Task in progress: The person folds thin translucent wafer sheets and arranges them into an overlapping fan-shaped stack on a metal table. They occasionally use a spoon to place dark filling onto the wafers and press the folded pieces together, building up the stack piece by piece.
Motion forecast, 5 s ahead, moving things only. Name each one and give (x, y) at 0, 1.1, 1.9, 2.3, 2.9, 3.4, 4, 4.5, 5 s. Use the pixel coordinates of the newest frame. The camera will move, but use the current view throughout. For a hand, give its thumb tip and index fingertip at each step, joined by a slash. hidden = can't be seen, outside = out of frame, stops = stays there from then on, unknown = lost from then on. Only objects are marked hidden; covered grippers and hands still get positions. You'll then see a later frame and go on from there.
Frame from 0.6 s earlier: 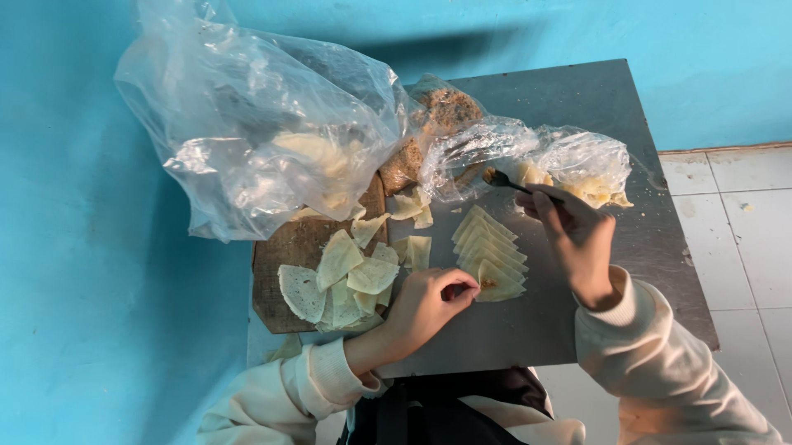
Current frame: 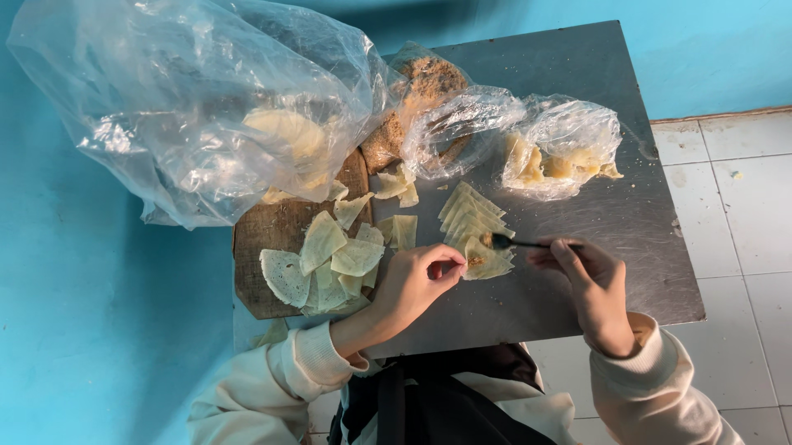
small black spoon: (525, 244) (519, 240) (504, 252) (523, 256) (510, 265) (510, 268) (510, 267) (514, 264) (486, 157)
left hand: (462, 271)/(460, 263) (460, 269)/(459, 263) (462, 266)/(456, 242) (463, 268)/(456, 244) (470, 268)/(464, 239) (470, 269)/(465, 240) (469, 268)/(465, 239) (470, 270)/(465, 241) (469, 274)/(465, 263)
right hand: (560, 244)/(543, 240) (560, 235)/(541, 234) (539, 243)/(520, 243) (555, 260)/(540, 253) (538, 276)/(529, 266) (535, 282)/(528, 272) (539, 284)/(532, 274) (544, 281)/(536, 271) (503, 168)/(500, 155)

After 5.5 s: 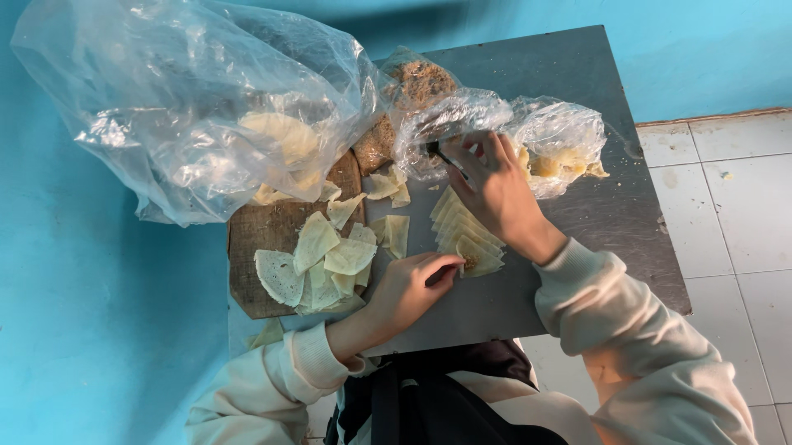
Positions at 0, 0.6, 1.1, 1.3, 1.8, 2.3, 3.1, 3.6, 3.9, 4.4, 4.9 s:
pale wafer scrap: hidden hidden hidden hidden hidden hidden hidden hidden hidden (347, 224) (354, 208)
right hand: (455, 172)/(447, 145) (499, 274)/(512, 258) (496, 270)/(504, 256) (487, 269)/(496, 251) (489, 275)/(485, 261) (490, 280)/(479, 263) (489, 302)/(481, 294) (376, 374)/(357, 361) (387, 380)/(373, 368) (409, 286)/(356, 266) (522, 254)/(506, 238)

